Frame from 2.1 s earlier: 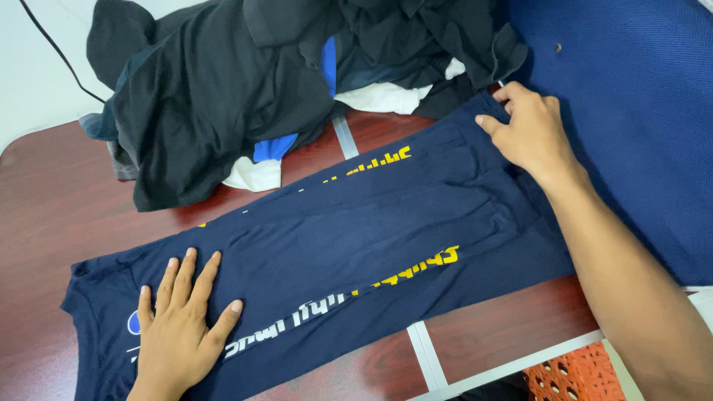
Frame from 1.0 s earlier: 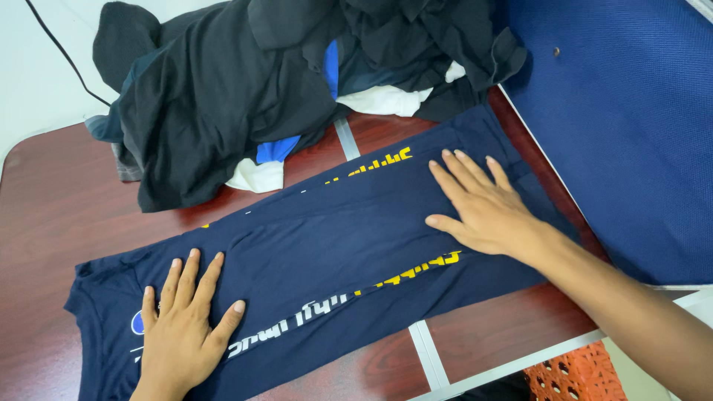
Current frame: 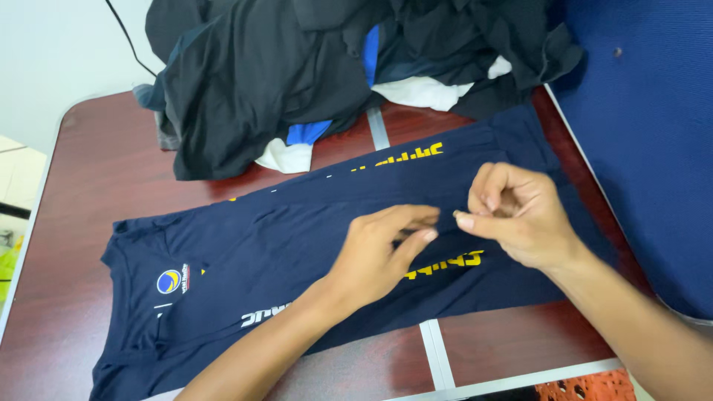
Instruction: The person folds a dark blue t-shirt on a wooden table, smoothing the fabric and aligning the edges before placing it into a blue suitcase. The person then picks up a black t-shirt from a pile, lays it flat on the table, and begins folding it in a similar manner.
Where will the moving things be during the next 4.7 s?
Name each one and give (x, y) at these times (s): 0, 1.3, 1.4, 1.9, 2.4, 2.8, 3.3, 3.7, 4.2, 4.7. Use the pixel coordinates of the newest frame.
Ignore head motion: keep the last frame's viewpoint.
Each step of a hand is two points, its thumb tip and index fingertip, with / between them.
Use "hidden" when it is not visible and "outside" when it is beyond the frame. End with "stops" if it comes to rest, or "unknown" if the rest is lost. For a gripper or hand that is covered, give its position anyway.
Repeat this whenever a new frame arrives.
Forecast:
left hand: (431, 233)/(435, 211) (430, 237)/(431, 232) (432, 237)/(431, 234) (425, 235)/(432, 228) (426, 233)/(427, 227) (427, 251)/(423, 239) (418, 234)/(421, 225) (425, 234)/(426, 226) (427, 229)/(425, 225) (434, 253)/(435, 205)
right hand: (463, 222)/(496, 209) (439, 243)/(460, 249) (438, 243)/(458, 249) (435, 244)/(460, 249) (438, 243)/(463, 247) (443, 253)/(456, 256) (438, 243)/(462, 253) (438, 244)/(462, 254) (439, 242)/(460, 252) (482, 292)/(489, 219)

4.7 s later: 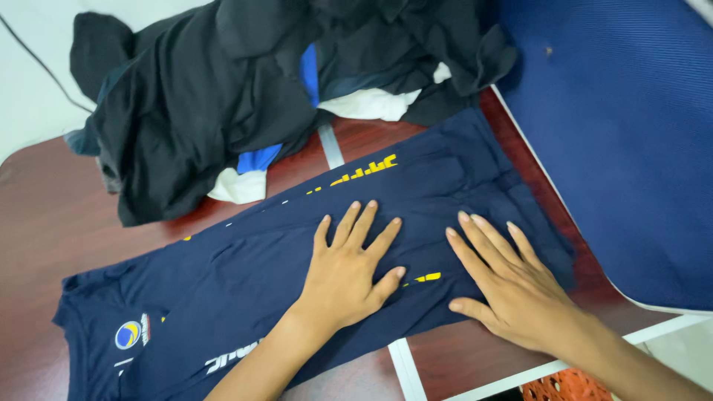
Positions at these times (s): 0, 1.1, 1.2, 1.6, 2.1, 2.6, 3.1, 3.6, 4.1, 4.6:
dark blue t-shirt with logo and lettering: (301, 267) (305, 260) (304, 259) (318, 259) (295, 282) (287, 286) (275, 284) (263, 283) (268, 289) (268, 291)
left hand: (400, 270)/(397, 220) (467, 142)/(469, 113) (466, 136)/(474, 115) (425, 123)/(433, 101) (331, 169)/(338, 163) (344, 155)/(336, 148) (428, 210)/(423, 166) (407, 229)/(406, 212) (384, 345)/(362, 333) (385, 342)/(384, 320)
right hand: (452, 303)/(451, 229) (530, 256)/(561, 254) (536, 256)/(559, 256) (532, 260)/(568, 245) (399, 335)/(388, 291) (415, 380)/(392, 370) (407, 298)/(396, 257) (420, 355)/(397, 297) (430, 337)/(435, 331) (426, 363)/(427, 325)

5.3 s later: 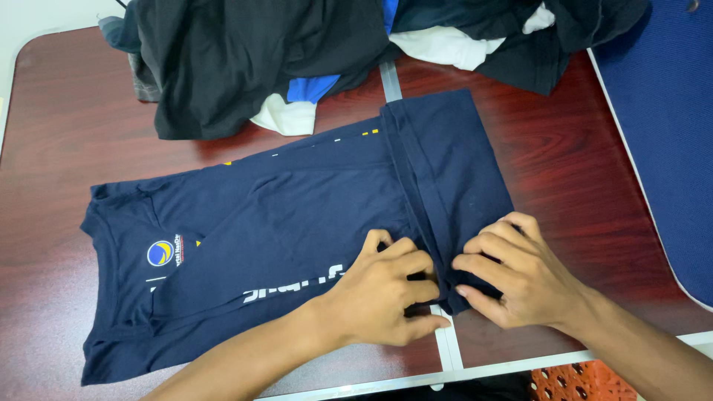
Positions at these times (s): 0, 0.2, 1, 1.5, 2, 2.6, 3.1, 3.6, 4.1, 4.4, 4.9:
dark blue t-shirt with logo and lettering: (305, 226) (305, 227) (310, 224) (310, 224) (314, 225) (353, 220) (321, 230) (304, 220) (302, 222) (304, 228) (304, 234)
left hand: (439, 326)/(426, 306) (438, 309)/(406, 306) (444, 130)/(424, 86) (419, 121)/(435, 86) (422, 145)/(481, 114) (466, 73)/(492, 71) (332, 144)/(356, 134) (406, 304)/(405, 276) (390, 296)/(393, 295) (397, 321)/(404, 305) (307, 143)/(301, 121)
right hand: (460, 294)/(457, 268) (465, 285)/(457, 261) (411, 276)/(423, 188) (471, 180)/(502, 173) (466, 209)/(479, 173) (518, 182)/(533, 127) (458, 293)/(436, 237) (464, 288)/(444, 228) (453, 254)/(468, 260) (445, 299)/(464, 273) (345, 125)/(344, 103)

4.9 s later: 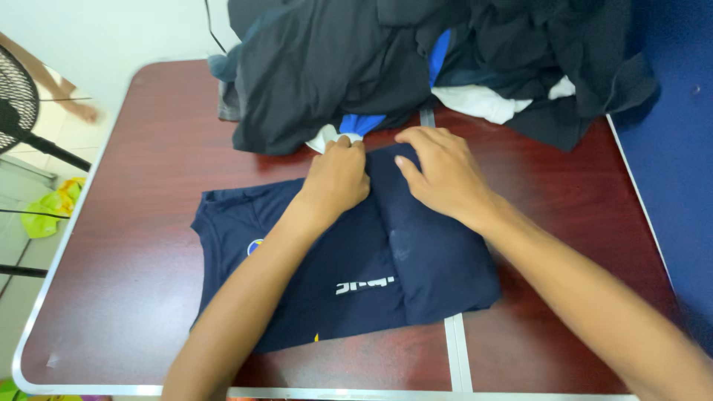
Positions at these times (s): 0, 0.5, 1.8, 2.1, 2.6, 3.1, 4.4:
left hand: (361, 171)/(359, 152) (357, 162)/(360, 160) (376, 148)/(363, 151) (375, 150)/(361, 149) (415, 165)/(418, 146) (434, 192)/(442, 163) (411, 174)/(425, 151)
right hand: (399, 160)/(401, 141) (381, 165)/(386, 151) (419, 186)/(414, 158) (401, 304)/(390, 230) (489, 269)/(477, 249) (499, 310)/(498, 291) (395, 252)/(387, 241)

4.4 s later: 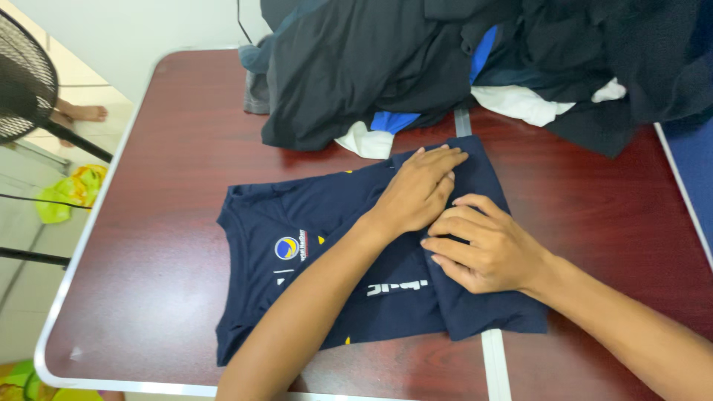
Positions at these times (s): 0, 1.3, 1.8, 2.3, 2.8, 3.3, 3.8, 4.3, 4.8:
dark blue t-shirt with logo and lettering: (377, 247) (459, 236) (462, 239) (471, 220) (474, 226) (471, 223) (478, 219) (476, 214) (473, 213)
left hand: (449, 178)/(464, 155) (443, 240)/(454, 193) (440, 240)/(453, 194) (441, 242)/(454, 188) (437, 225)/(464, 194) (465, 249)/(481, 215) (512, 317)/(536, 291) (529, 314)/(550, 289) (554, 287)/(565, 281)
right hand: (434, 257)/(426, 245) (526, 222)/(541, 171) (545, 183)/(586, 179) (565, 166)/(589, 137) (577, 187)/(635, 181) (583, 228)/(631, 210) (556, 289)/(584, 267) (565, 263)/(571, 258) (629, 272)/(608, 240)

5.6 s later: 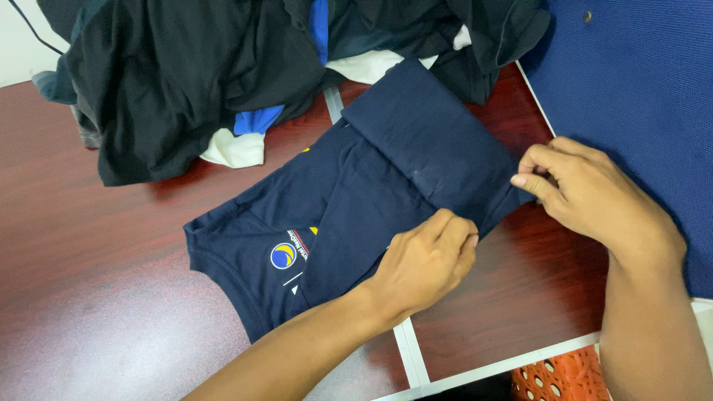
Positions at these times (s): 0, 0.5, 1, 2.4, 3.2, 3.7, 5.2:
dark blue t-shirt with logo and lettering: (361, 200) (360, 201) (360, 201) (359, 202) (366, 200) (366, 198) (351, 217)
left hand: (475, 241)/(468, 237) (468, 240)/(465, 235) (464, 233)/(465, 224) (456, 252)/(461, 240) (466, 260)/(476, 240) (478, 277)/(487, 250) (299, 325)/(291, 305)
right hand: (518, 179)/(525, 174) (526, 185)/(529, 170) (518, 187)/(521, 172) (536, 192)/(520, 165) (502, 192)/(509, 185) (389, 171)/(379, 114) (390, 174)/(379, 124)

